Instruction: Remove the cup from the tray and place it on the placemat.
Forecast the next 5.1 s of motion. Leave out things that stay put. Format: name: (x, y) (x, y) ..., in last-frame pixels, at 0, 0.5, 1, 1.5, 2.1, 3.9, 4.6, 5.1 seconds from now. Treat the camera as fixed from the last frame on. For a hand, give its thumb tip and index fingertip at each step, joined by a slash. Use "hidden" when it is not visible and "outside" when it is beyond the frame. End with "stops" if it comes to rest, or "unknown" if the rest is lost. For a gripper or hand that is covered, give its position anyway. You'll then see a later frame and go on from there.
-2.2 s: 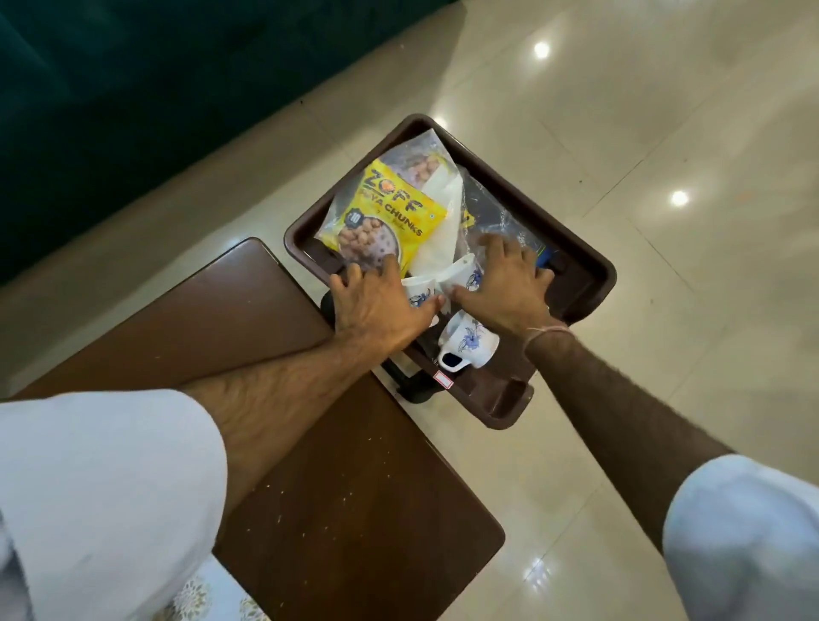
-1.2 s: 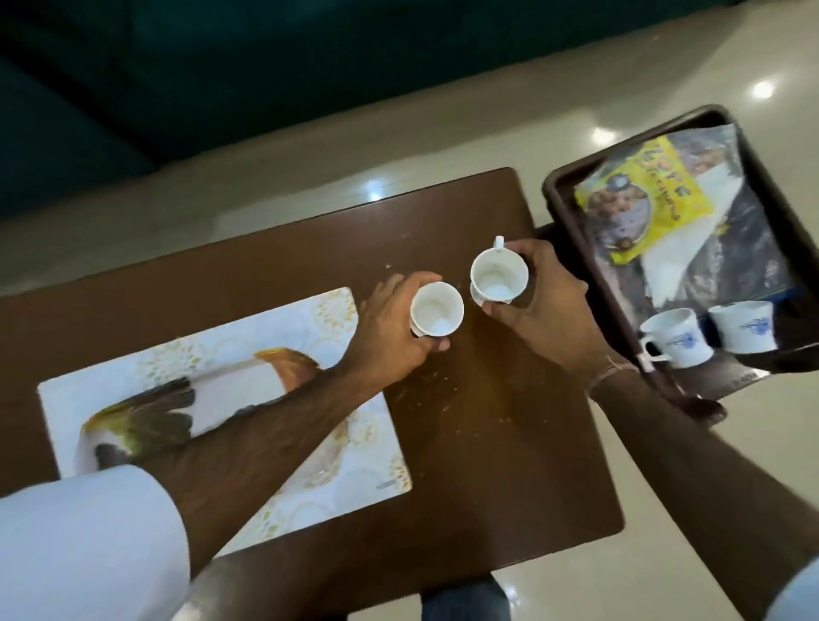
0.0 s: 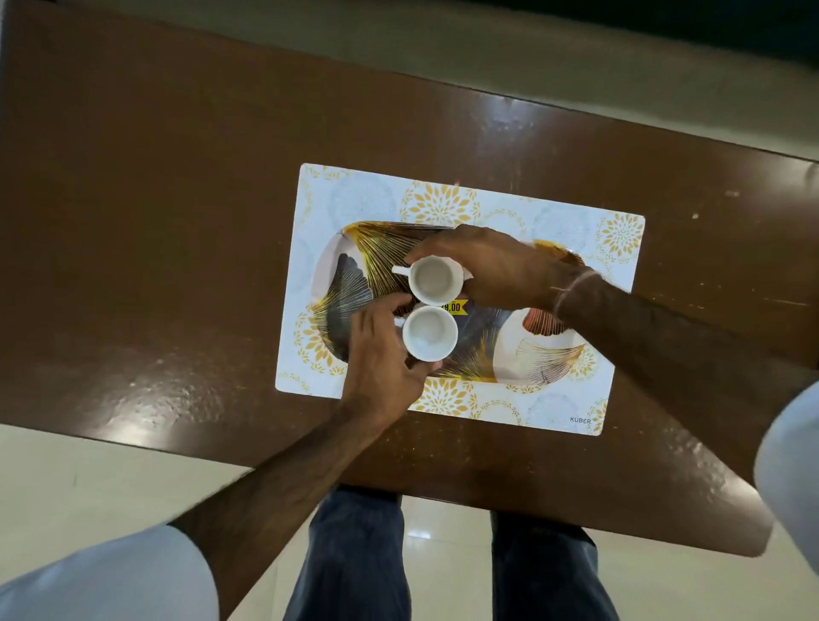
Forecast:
white cup with blue flower: (430, 333) (447, 333) (447, 333) (447, 333) (447, 333) (447, 333) (433, 335) (423, 306)
white cup with blue flower: (435, 279) (445, 279) (445, 279) (445, 279) (445, 279) (445, 279) (433, 277) (410, 275)
white cup with blue flower: outside outside outside outside outside (493, 274) (488, 280) (503, 282)
white cup with blue flower: outside outside outside outside outside (489, 337) (481, 338) (523, 326)
left hand: (444, 364)/(405, 298) (538, 303)/(531, 244) outside outside outside (512, 380)/(468, 357) (427, 317)/(433, 295) (530, 284)/(522, 250)
right hand: (445, 295)/(413, 253) (602, 270)/(590, 221) outside outside outside (489, 323)/(524, 263) (481, 323)/(483, 298) (559, 298)/(574, 260)

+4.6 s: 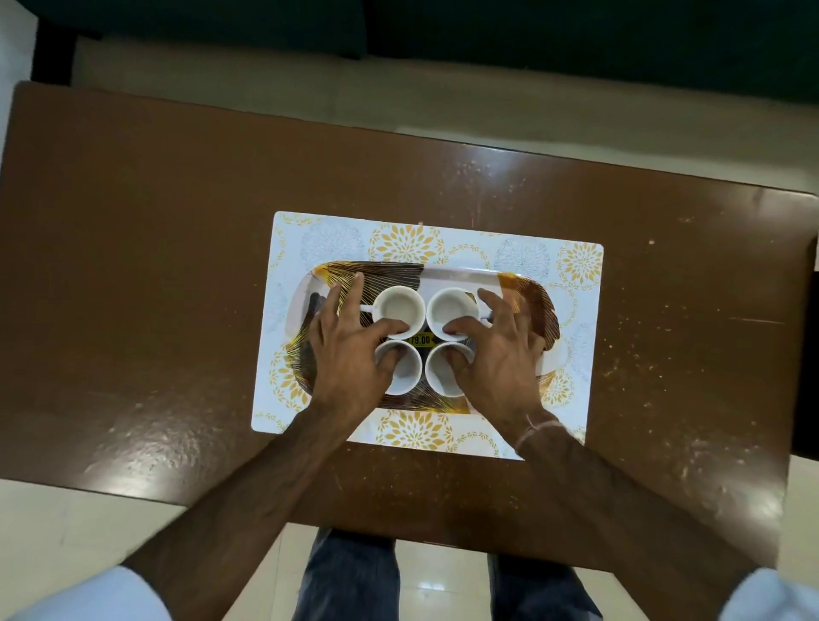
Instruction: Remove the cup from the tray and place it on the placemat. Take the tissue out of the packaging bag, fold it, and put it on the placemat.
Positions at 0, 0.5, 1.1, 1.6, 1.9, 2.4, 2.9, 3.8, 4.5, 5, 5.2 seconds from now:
white paper tissue: outside outside outside outside outside outside outside outside outside (788, 436) (775, 418)
left hand: (395, 351)/(400, 329) (486, 315)/(478, 282) (794, 350)/(805, 318) outside outside outside outside outside (780, 405)/(764, 393) (720, 372)/(693, 353) (704, 368)/(710, 363)
right hand: (447, 354)/(448, 329) (513, 326)/(527, 290) outside outside outside outside outside outside outside/(818, 397) (800, 393)/(763, 376) (787, 378)/(790, 368)

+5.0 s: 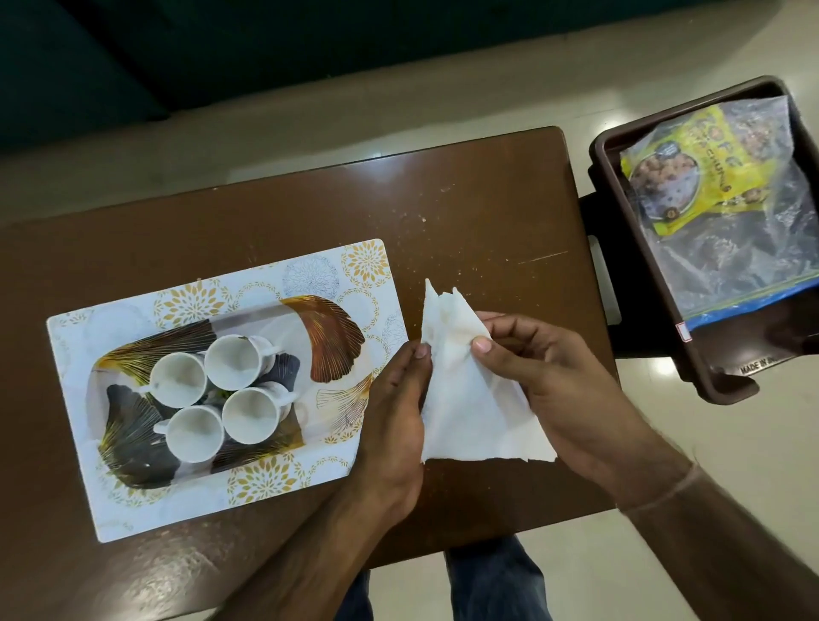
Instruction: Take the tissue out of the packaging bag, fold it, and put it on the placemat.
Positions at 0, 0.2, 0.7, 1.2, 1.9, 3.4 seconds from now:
white paper tissue: (471, 391) (460, 377) (444, 393) (428, 403) (404, 404) (299, 410)
left hand: (423, 345)/(433, 325) (421, 343)/(435, 334) (416, 335)/(441, 346) (406, 341)/(433, 337) (388, 419)/(370, 386) (296, 465)/(289, 472)
right hand: (480, 343)/(466, 333) (480, 329)/(482, 319) (453, 356)/(449, 341) (426, 352)/(440, 322) (428, 402)/(416, 384) (320, 422)/(313, 378)

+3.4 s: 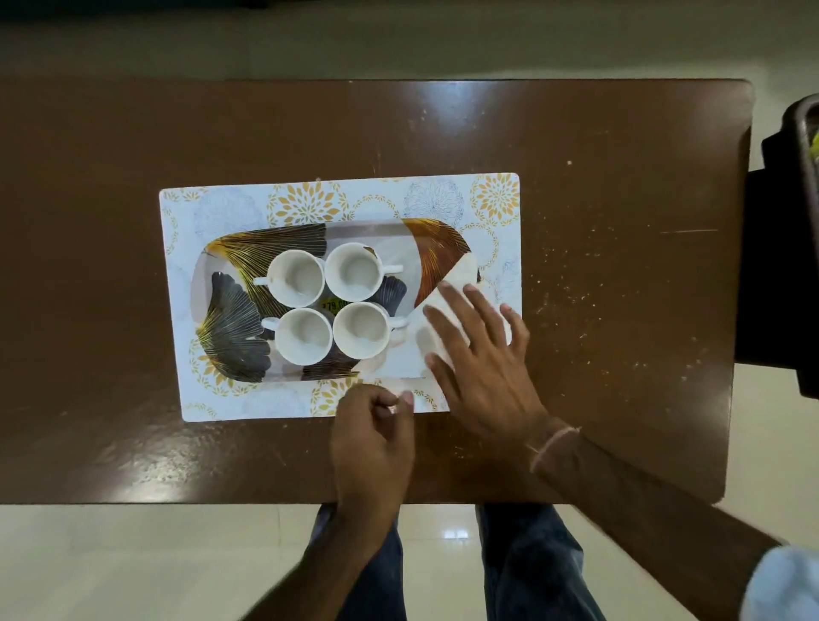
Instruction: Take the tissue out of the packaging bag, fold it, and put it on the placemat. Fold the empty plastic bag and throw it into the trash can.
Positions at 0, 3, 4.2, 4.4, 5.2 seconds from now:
white paper tissue: (425, 335) (455, 308) (455, 308) (455, 308) hidden
left hand: (404, 389)/(394, 395) outside (783, 62)/(758, 47) outside unknown
right hand: (430, 353)/(429, 307) outside outside outside unknown

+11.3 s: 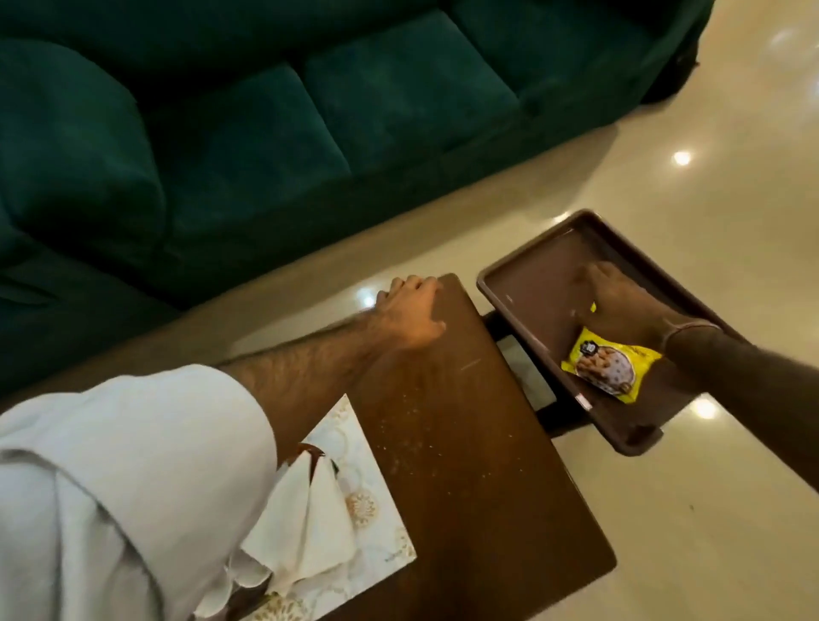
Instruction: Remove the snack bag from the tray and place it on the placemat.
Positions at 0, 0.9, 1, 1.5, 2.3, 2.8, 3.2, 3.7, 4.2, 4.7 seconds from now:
yellow Zoff soya chunks packet: (612, 362) (639, 371) (643, 376) (666, 378) (657, 360) (514, 358) (348, 439) (326, 498) (304, 512) (308, 504)
yellow Zoff soya chunks packet: hidden (647, 311) (647, 312) (618, 336) (605, 311) (392, 322) (124, 483) (114, 615) (145, 611) (153, 600)
left hand: (446, 324)/(438, 288) (616, 337)/(610, 331) (616, 317)/(601, 303) (599, 330)/(575, 326) (610, 337)/(585, 312) (399, 344)/(393, 328) (152, 479)/(149, 471) (120, 610)/(130, 600) (167, 598)/(119, 592) (178, 594)/(166, 552)
right hand: (573, 317)/(578, 282) (652, 361)/(645, 358) (661, 365)/(653, 359) (694, 373)/(678, 365) (647, 367)/(638, 347) (511, 370)/(498, 343) (345, 452)/(337, 428) (324, 509)/(323, 475) (299, 510)/(323, 441) (296, 520)/(291, 479)

